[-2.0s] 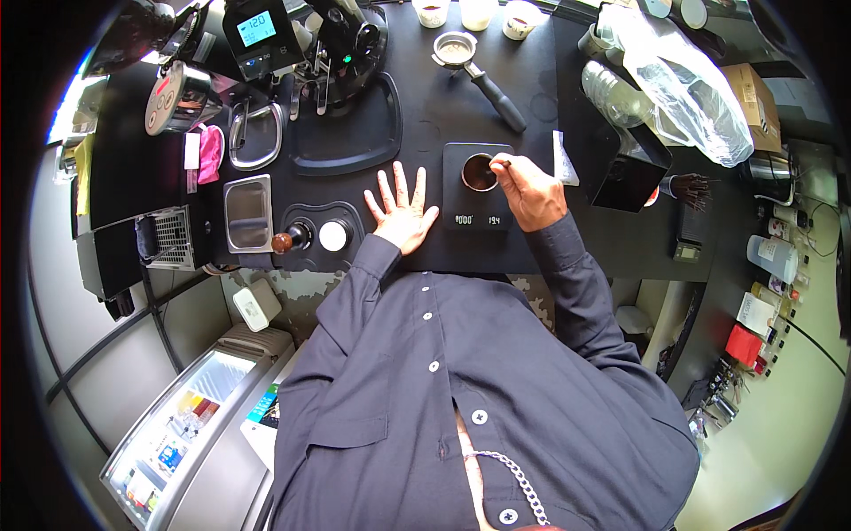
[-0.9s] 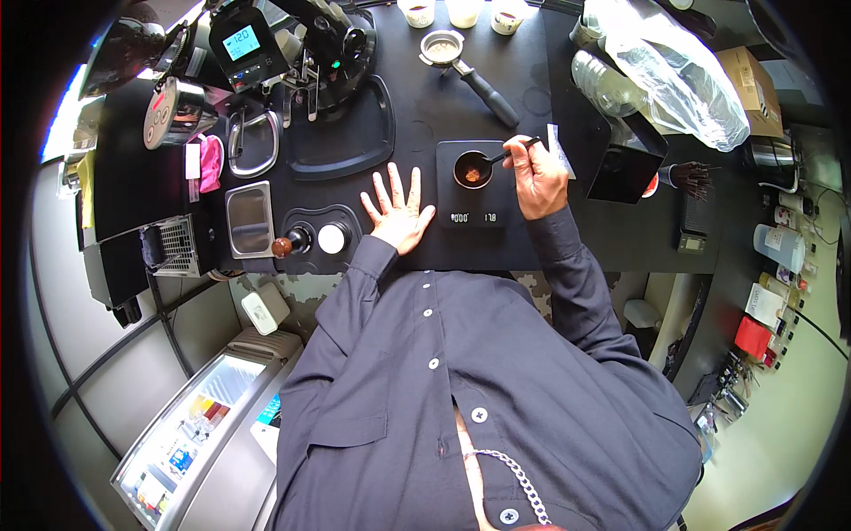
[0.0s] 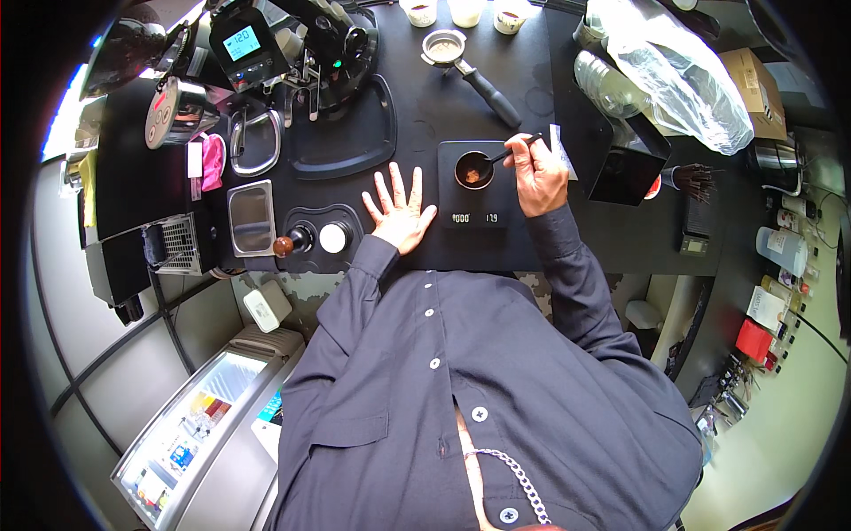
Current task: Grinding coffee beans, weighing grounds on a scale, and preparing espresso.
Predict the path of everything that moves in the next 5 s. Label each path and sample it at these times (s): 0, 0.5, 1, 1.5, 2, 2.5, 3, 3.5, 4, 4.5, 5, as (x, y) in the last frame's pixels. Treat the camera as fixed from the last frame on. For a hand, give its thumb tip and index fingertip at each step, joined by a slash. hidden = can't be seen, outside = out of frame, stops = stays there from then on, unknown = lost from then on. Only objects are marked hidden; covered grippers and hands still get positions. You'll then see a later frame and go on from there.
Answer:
black spoon: (503, 155) (503, 154) (503, 153) (508, 149) (511, 65) outside outside hidden hidden hidden outside
right hand: (514, 143)/(511, 145) (516, 141)/(511, 143) (517, 140)/(513, 142) (530, 133)/(520, 139) (545, 49)/(525, 58) outside outside outside outside outside outside

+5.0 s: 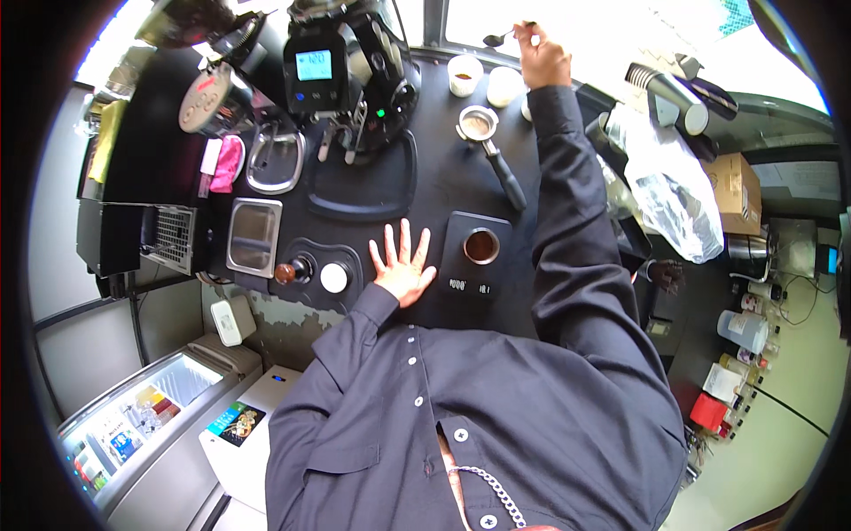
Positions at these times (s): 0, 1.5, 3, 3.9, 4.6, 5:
steel dosing cup: (481, 246) (481, 240) (316, 352) (243, 376) (239, 385) (233, 401)
black-handled portafilter: (489, 147) (359, 273) (337, 327) (304, 348) (286, 355) (288, 365)
left hand: (433, 273)/(423, 232) (376, 299)/(380, 305) (309, 370)/(302, 353) (263, 391)/(277, 402) (252, 397)/(265, 407) (247, 406)/(262, 416)
right hand: (510, 27)/(515, 31) (471, 268)/(502, 221) (330, 350)/(341, 325) (273, 396)/(238, 315) (295, 382)/(237, 325) (258, 428)/(222, 328)

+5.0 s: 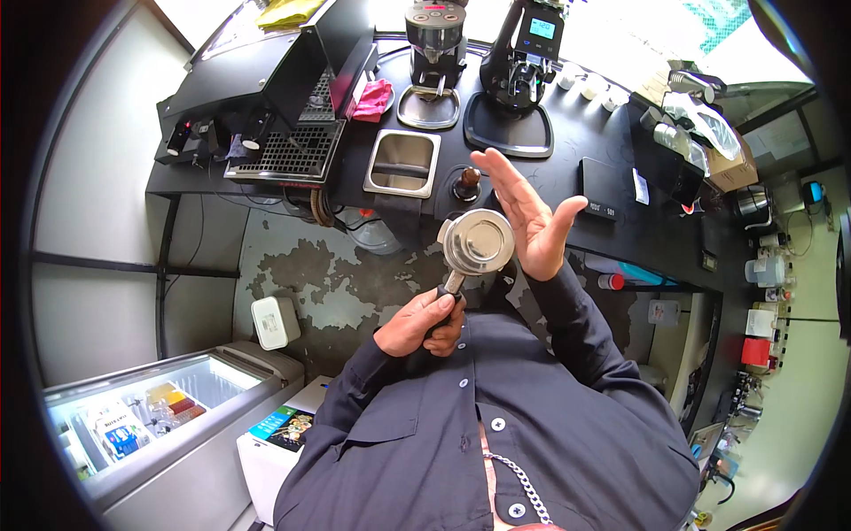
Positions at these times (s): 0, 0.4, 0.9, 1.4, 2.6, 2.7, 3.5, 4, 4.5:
steel dosing cup: (481, 240) (508, 241) (494, 239) (507, 236) (505, 248) (504, 246) (522, 245) (553, 302) (559, 321)
black-handled portafilter: (455, 279) (471, 282) (461, 284) (467, 287) (468, 294) (466, 293) (477, 292) (490, 324) (498, 336)
left hand: (448, 290)/(451, 315) (465, 296)/(467, 320) (455, 296)/(459, 321) (465, 299)/(462, 328) (459, 308)/(460, 335) (459, 306)/(461, 333) (468, 305)/(470, 331) (483, 341)/(473, 362) (488, 350)/(474, 367)
right hand: (584, 210)/(471, 166) (603, 203)/(481, 156) (595, 210)/(481, 163) (593, 198)/(459, 176) (614, 156)/(536, 168) (625, 165)/(549, 173) (619, 127)/(543, 159) (455, 117)/(416, 220) (464, 134)/(433, 231)

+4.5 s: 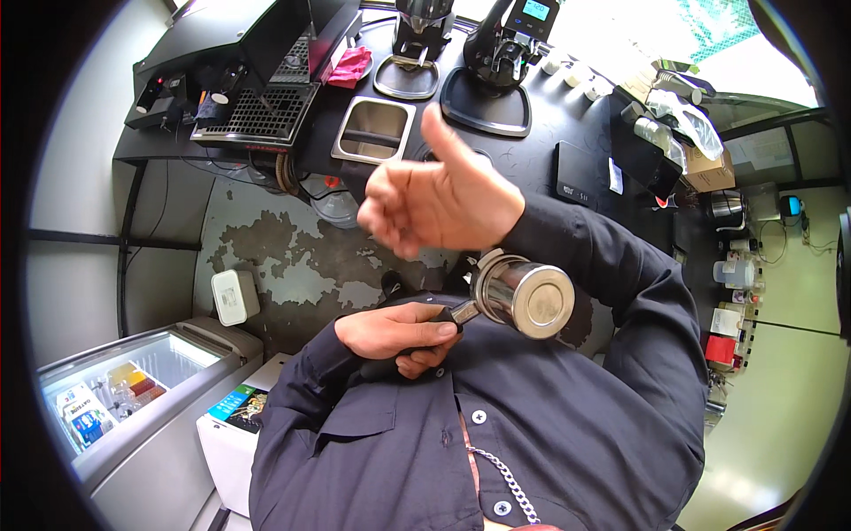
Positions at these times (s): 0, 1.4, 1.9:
steel dosing cup: (531, 297) (482, 217) (486, 215)
black-handled portafilter: (465, 311) (445, 261) (447, 260)
left hand: (455, 326)/(439, 344) (438, 275)/(438, 303) (438, 274)/(438, 300)
right hand: (444, 92)/(401, 192) (632, 194)/(563, 183) (642, 169)/(575, 156)

